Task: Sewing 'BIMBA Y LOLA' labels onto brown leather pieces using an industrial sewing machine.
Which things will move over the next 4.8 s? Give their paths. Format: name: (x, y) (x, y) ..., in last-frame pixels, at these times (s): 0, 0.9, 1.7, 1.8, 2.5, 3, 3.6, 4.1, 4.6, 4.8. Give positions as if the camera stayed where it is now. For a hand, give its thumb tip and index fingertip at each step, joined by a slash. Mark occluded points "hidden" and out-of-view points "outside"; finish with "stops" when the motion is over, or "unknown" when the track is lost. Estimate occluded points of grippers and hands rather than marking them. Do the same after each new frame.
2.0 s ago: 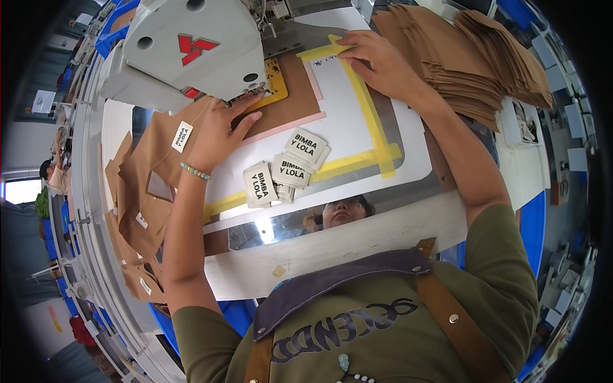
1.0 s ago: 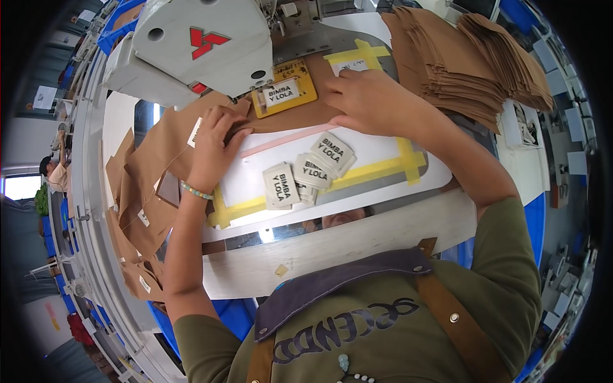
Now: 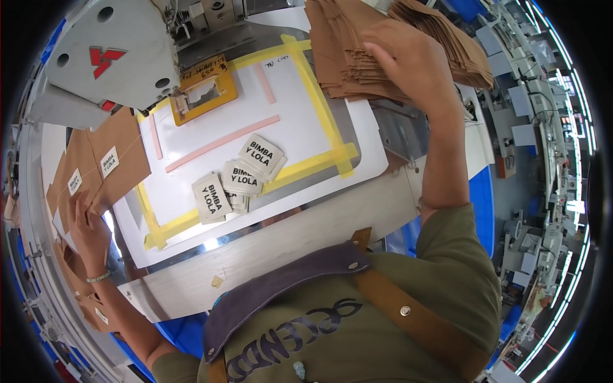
brown leather piece: (364, 34) (361, 27) (240, 82) (229, 85) (195, 115) (198, 116) (204, 110) (202, 111) (195, 119) (192, 121)
brown leather piece: hidden hidden hidden hidden hidden hidden (332, 14) (360, 26) stops
left hand: (89, 209)/(87, 194) (127, 173)/(121, 152) (219, 155)/(215, 137) (220, 152)/(215, 136) (170, 160)/(172, 148) (163, 152)/(165, 141) (180, 175)/(181, 140) (179, 178)/(181, 146) (167, 188)/(164, 158) (179, 184)/(168, 144)
right hand: (366, 49)/(364, 39) (384, 45)/(380, 42) (247, 134)/(235, 135) (242, 140)/(230, 141) (265, 126)/(251, 93) (266, 112)/(255, 96) (399, 6)/outside (294, 104)/(281, 78) (275, 142)/(260, 98) (280, 133)/(262, 92)

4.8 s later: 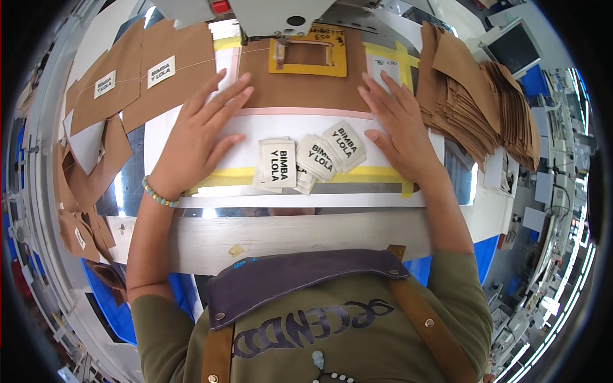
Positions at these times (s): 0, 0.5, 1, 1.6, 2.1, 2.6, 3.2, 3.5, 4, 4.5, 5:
white BIMBA Y LOLA label: hidden hidden hidden hidden hidden hidden (340, 140) (337, 137) (315, 116) (303, 59) (304, 59)
left hand: (237, 133)/(246, 86) (239, 140)/(248, 94) (241, 145)/(249, 95) (237, 143)/(245, 95) (231, 142)/(246, 101) (227, 135)/(243, 98) (272, 150)/(291, 114) (286, 151)/(305, 116) (292, 126)/(301, 112) (275, 104)/(286, 71) (274, 100)/(288, 63)
right hand: (365, 131)/(366, 84) (365, 133)/(359, 94) (359, 131)/(357, 92) (359, 135)/(355, 100) (364, 133)/(353, 108) (374, 119)/(368, 97) (356, 149)/(356, 137) (350, 160)/(347, 150) (335, 119)/(330, 109) (327, 77)/(319, 67) (337, 83)/(324, 68)

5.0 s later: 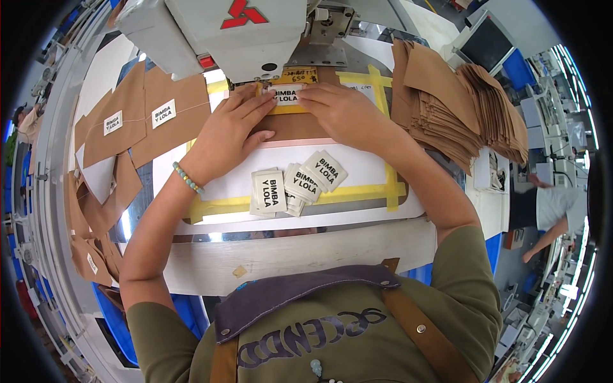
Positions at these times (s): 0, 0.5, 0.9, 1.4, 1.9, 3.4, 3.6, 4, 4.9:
brown leather piece: (287, 113) (287, 113) (287, 113) (287, 113) (287, 113) (287, 113) (287, 113) (287, 113) (272, 102)
white BIMBA Y LOLA label: (286, 95) (281, 96) (278, 98) (279, 89) (274, 83) hidden hidden hidden (254, 83)
left hand: (265, 135)/(273, 101) (256, 129)/(257, 101) (250, 127)/(251, 100) (246, 126)/(249, 98) (230, 127)/(231, 101) (248, 125)/(262, 102) (248, 126)/(261, 103) (245, 108)/(255, 91) (212, 128)/(213, 97)
right hand: (318, 114)/(305, 102) (304, 111)/(282, 102) (303, 110)/(279, 104) (296, 103)/(276, 96) (299, 100)/(279, 89) (365, 84)/(354, 76) (364, 84)/(354, 76) (361, 84)/(353, 77) (314, 128)/(307, 116)

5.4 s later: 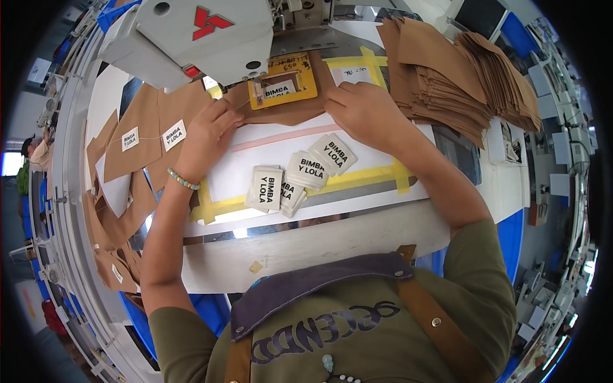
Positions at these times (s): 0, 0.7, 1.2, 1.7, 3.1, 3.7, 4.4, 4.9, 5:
brown leather piece: (280, 100) (178, 143) (163, 148) (191, 127) (182, 136) stops
brown leather piece: (435, 51) (435, 51) (435, 51) (435, 51) (421, 49) (419, 51) (349, 72) (304, 103) (302, 102)
white BIMBA Y LOLA label: (277, 91) (184, 141) (178, 136) stops
left hand: (234, 127)/(237, 117) (138, 183)/(143, 174) (290, 378)/outside (203, 134)/(195, 110) (279, 148)/(279, 134) (255, 144)/(264, 131) (271, 145)/(275, 134) (274, 164)/(276, 121) (269, 170)/(270, 127)
right hand: (335, 114)/(336, 112) (332, 152)/(319, 140) (347, 167)/(321, 145) (450, 71)/(447, 56) (430, 57)/(433, 48) (417, 61)/(421, 53) (356, 112)/(340, 103) (335, 124)/(330, 102) (347, 131)/(340, 102)

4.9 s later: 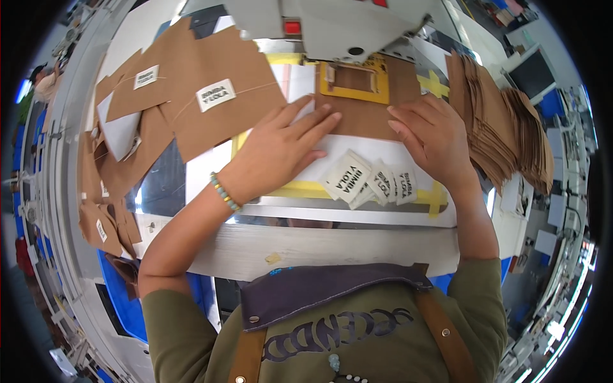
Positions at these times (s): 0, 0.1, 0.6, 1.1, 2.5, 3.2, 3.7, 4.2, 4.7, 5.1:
brown leather piece: (366, 103) (364, 102) (354, 98) (351, 99) (357, 103) stops
white BIMBA Y LOLA label: hidden hidden hidden hidden (406, 186) (406, 186) (400, 178) (415, 174) (335, 83) (347, 82)
left hand: (318, 156)/(337, 113) (309, 160)/(326, 117) (296, 160)/(306, 117) (291, 157)/(304, 117) (271, 133)/(285, 102) (273, 139)/(291, 118) (277, 141)/(293, 124) (278, 143)/(293, 123) (310, 136)/(335, 101) (318, 125)/(334, 87)
right hand: (393, 136)/(394, 113) (399, 146)/(401, 116) (374, 161)/(381, 115) (371, 160)/(374, 116) (406, 162)/(401, 139) (409, 170)/(413, 152) (408, 195)/(410, 188) (421, 190)/(423, 183) (353, 99)/(348, 90) (363, 115)/(366, 98)

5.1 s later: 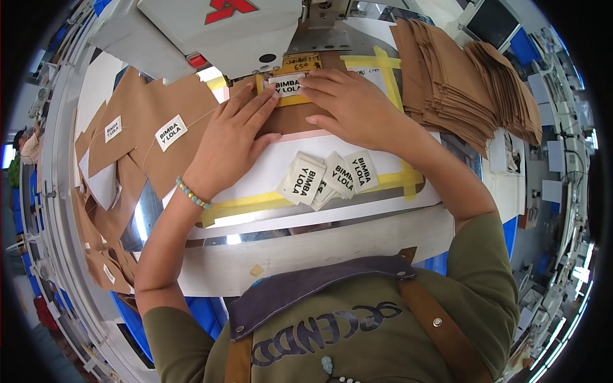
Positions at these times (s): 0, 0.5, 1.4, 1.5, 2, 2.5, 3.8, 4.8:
brown leather piece: (287, 105) (287, 105) (287, 105) (287, 105) (287, 105) (287, 105) (287, 105) (278, 93)
white BIMBA Y LOLA label: (287, 86) (286, 86) (281, 88) (281, 88) (277, 72) (288, 70) stops
left hand: (271, 136)/(276, 95) (270, 128)/(275, 95) (255, 127)/(254, 98) (255, 127)/(254, 98) (232, 127)/(233, 96) (239, 125)/(240, 92) (254, 120)/(266, 96) (227, 116)/(217, 93)
right hand: (310, 114)/(311, 95) (304, 110)/(296, 93) (293, 110)/(282, 98) (292, 109)/(282, 98) (288, 95)/(279, 82) (358, 69)/(351, 57) (363, 64)/(358, 58) (329, 99)/(316, 84)

